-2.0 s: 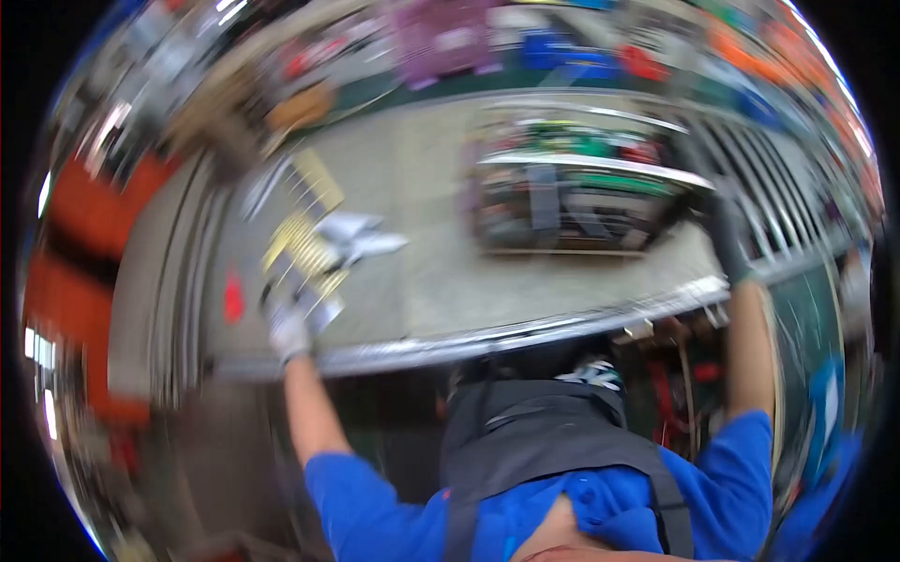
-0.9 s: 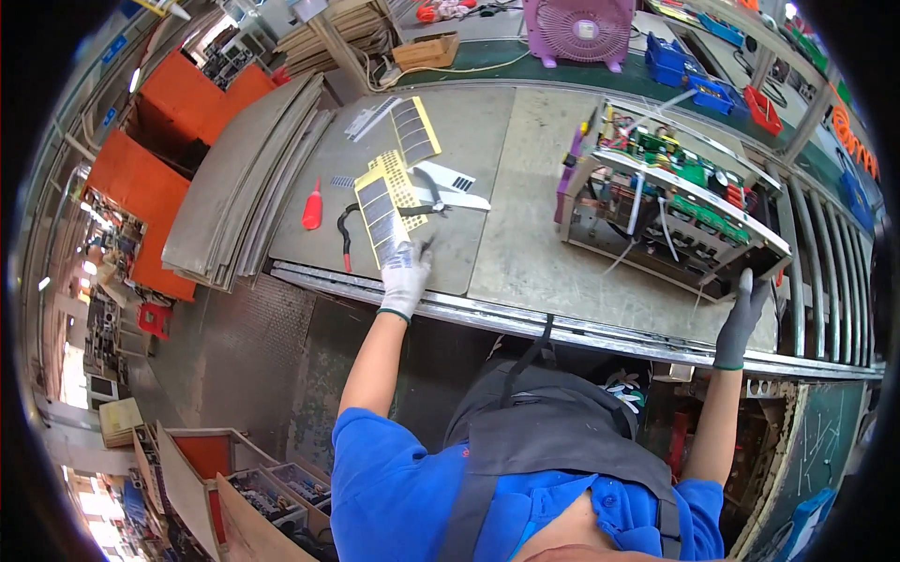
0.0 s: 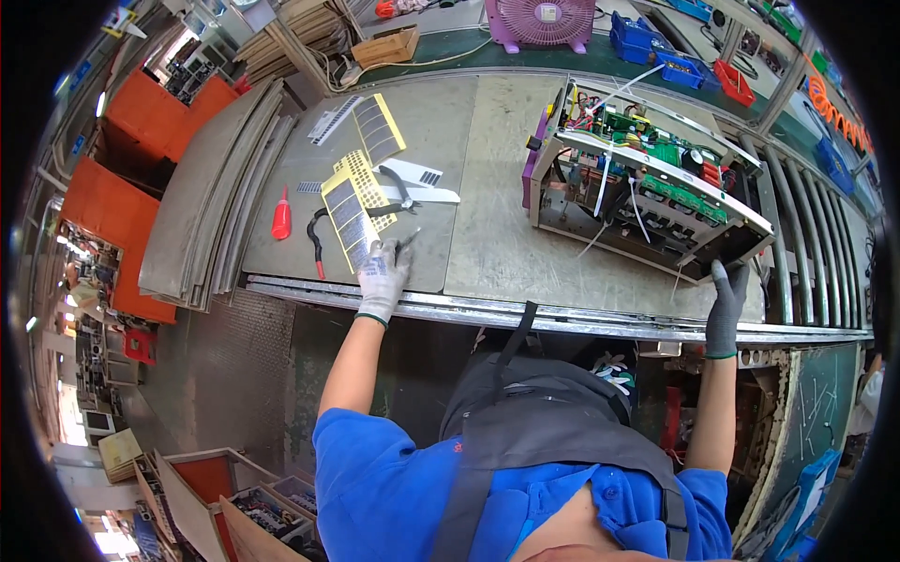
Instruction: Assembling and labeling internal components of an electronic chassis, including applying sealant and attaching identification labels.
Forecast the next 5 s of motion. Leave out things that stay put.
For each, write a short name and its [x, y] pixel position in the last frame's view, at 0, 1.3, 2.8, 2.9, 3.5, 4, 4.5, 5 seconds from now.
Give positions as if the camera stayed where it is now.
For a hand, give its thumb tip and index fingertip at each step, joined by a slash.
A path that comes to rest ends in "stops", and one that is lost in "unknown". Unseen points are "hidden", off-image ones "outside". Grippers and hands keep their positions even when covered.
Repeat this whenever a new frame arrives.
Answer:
black-handled cutting pliers: hidden [678, 325] [698, 286] [698, 285] [620, 255] [638, 258] [640, 228] [611, 329]
left hand: [403, 245]/[393, 239] [664, 289]/[655, 297] [666, 279]/[663, 284] [666, 280]/[664, 284] [593, 246]/[588, 252] [568, 241]/[562, 244] [619, 229]/[646, 209] [623, 334]/[637, 305]
right hand: [719, 264]/[730, 249] [662, 351]/[665, 326] [700, 310]/[702, 303] [702, 308]/[703, 305] [622, 292]/[628, 260] [644, 296]/[625, 271] [648, 258]/[625, 242] [637, 331]/[592, 320]

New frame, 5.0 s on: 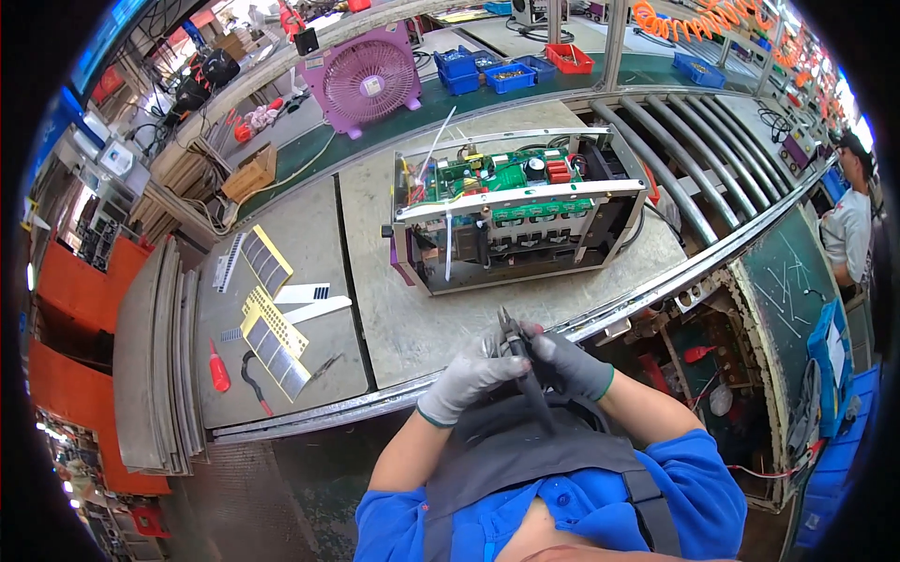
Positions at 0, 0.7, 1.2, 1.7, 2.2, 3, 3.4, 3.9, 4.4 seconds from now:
open metal electronic chassis with purple front: [513, 211] [513, 211] [513, 211] [513, 211] [517, 211] [511, 281] stops
black-handled cutting pliers: [520, 358] [502, 217] [486, 163] [472, 167] [592, 124] [660, 346] [537, 340] [522, 301] [528, 257]
bunch of white zip tie tails: hidden [471, 259] [385, 141] [424, 114] [453, 111] [455, 310] [476, 314] [440, 284] [438, 270]
left hand: [528, 360]/[536, 325] [459, 234]/[480, 241] [397, 156]/[406, 151] [432, 132]/[438, 142] [446, 122]/[440, 123] [458, 332]/[456, 328] [478, 323]/[486, 298] [440, 285]/[453, 289] [437, 243]/[446, 246]
right hand: [544, 348]/[505, 356] [533, 225]/[500, 179] [512, 186]/[489, 139] [496, 193]/[480, 151] [592, 155]/[589, 120] [637, 354]/[661, 312] [563, 351]/[537, 305] [547, 309]/[518, 269] [534, 281]/[526, 241]

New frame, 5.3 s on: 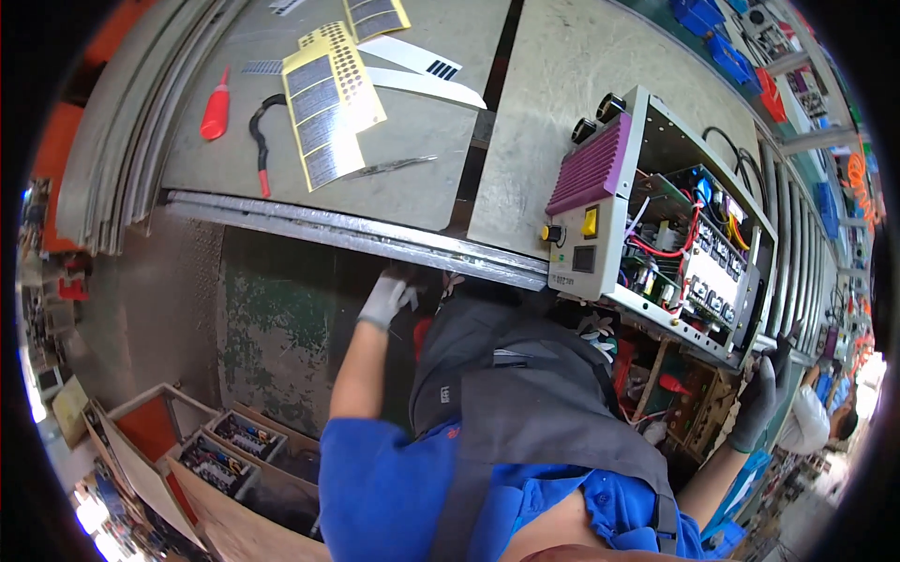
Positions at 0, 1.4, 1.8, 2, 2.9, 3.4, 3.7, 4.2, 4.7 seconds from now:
open metal electronic chassis with purple front: [661, 225] [674, 239] [672, 262] [694, 182] [681, 226] [671, 230] [665, 230] [667, 242] [659, 247]
black-handled cutting pliers: [780, 354] [743, 449] [743, 449] [743, 449] hidden hidden hidden hidden hidden
left hand: [412, 292]/[409, 277] [691, 337]/[707, 325] [755, 280]/[771, 274] [784, 226]/[787, 211] [769, 285]/[776, 266] [766, 287]/[777, 278] [760, 274]/[780, 276] [759, 285]/[777, 274] [757, 288]/[784, 274]
right hand: [770, 358]/[781, 334] [688, 321]/[711, 295] [690, 348]/[718, 328] [653, 323]/[661, 301] [597, 341]/[598, 333] [599, 350]/[598, 353] [593, 350]/[595, 355] [636, 320]/[642, 306] [630, 317]/[639, 305]

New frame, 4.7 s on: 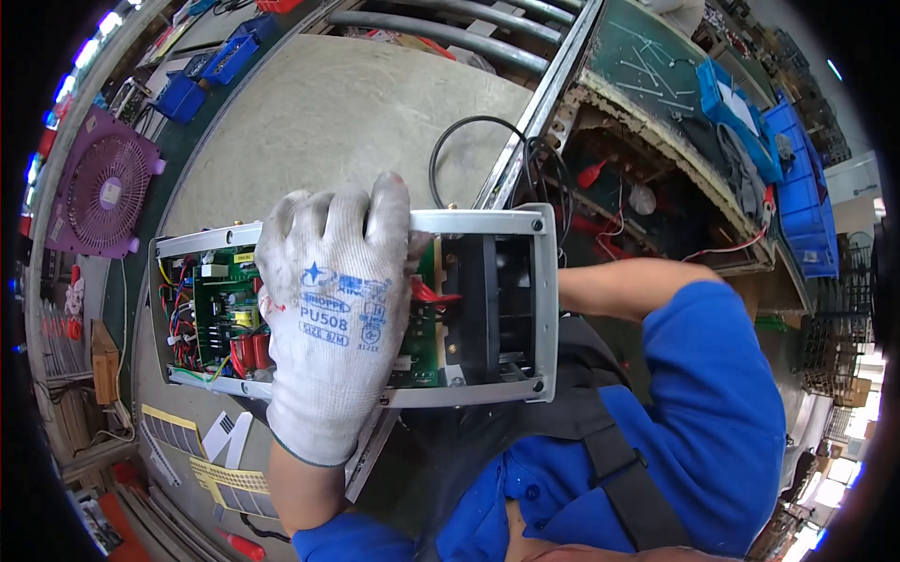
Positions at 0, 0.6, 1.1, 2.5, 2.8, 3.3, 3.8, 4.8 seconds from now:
open metal electronic chassis with purple front: [366, 306] [353, 327] [259, 268] [318, 332] [299, 293] [306, 315] [284, 244] [285, 224]
left hand: [404, 240]/[386, 182] [391, 244]/[388, 178] [262, 164]/[262, 151] [339, 299]/[291, 290] [295, 238]/[261, 226] [279, 265]/[243, 243] [282, 156]/[262, 147] [272, 415]/[232, 412]
right hand: [460, 304]/[455, 278] [478, 338]/[478, 317] [476, 259]/[451, 246] [439, 249]/[427, 233] [432, 230]/[433, 224] [445, 257]/[442, 251] [429, 213]/[420, 196] [539, 266]/[527, 255]

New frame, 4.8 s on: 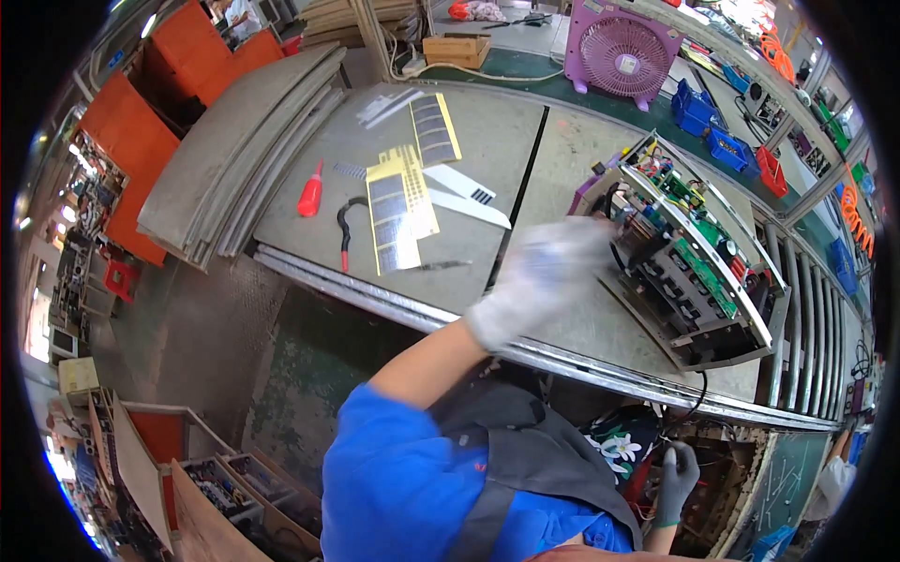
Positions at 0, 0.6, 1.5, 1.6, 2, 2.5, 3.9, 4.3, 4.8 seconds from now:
metal tweezers: [443, 266] [494, 280] [478, 262] [485, 270] [433, 220] [426, 219] hidden hidden [481, 198]
yellow sheet of round stickers: [415, 190] [415, 190] [440, 261] [446, 265] [451, 279] [446, 281] [437, 267] stops
yellow sheet of rectangular silver labels: [392, 221] [384, 210] [366, 204] [365, 203] [366, 216] stops
left hand: [591, 264]/[599, 229] [436, 217]/[418, 188] [388, 215]/[378, 190] [410, 231]/[404, 202] [446, 274]/[445, 246] [443, 276]/[441, 249] [652, 133]/[657, 134] [589, 146]/[583, 119] [465, 218]/[466, 194]
right hand: [671, 445]/[676, 434] [488, 292]/[494, 269] [467, 283]/[471, 284] [471, 290]/[477, 290] [441, 229]/[445, 223] [436, 230]/[439, 225] [668, 151]/[669, 145] [715, 150]/[711, 140] [493, 204]/[491, 202]

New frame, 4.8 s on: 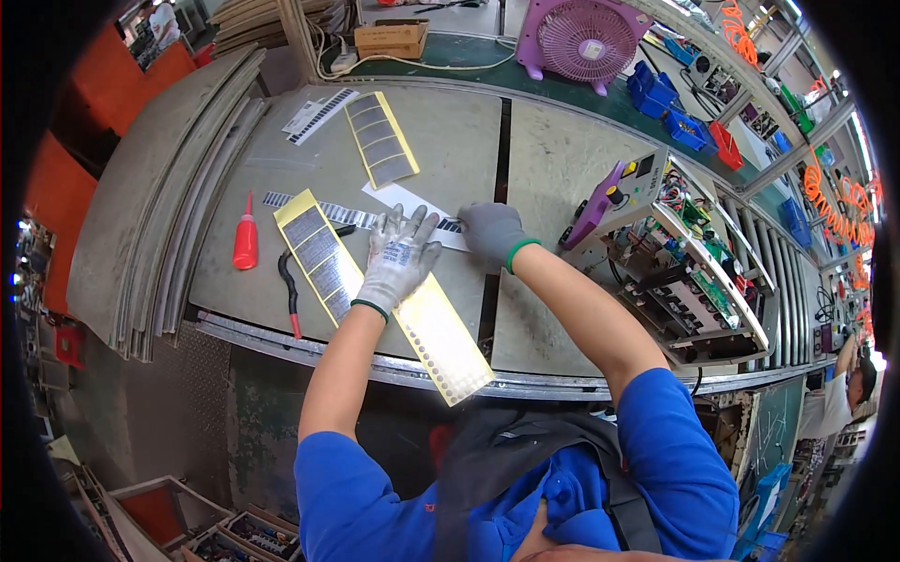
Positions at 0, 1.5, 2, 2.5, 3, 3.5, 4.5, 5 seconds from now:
metal tweezers: [453, 221] [765, 337] [751, 298] [754, 298] [755, 303] [652, 391] hidden hidden
left hand: [436, 246]/[433, 215] [701, 214]/[712, 171] [750, 323]/[743, 320] [752, 317]/[745, 321] [757, 307]/[741, 306] [510, 127]/[493, 107] [406, 261]/[387, 226] [408, 262]/[389, 228]
right hand: [468, 226]/[463, 222] [762, 348]/[762, 340] [750, 309]/[746, 296] [752, 308]/[749, 296] [753, 307]/[753, 298] [656, 399]/[651, 386] [400, 225]/[404, 223] [407, 225]/[409, 223]

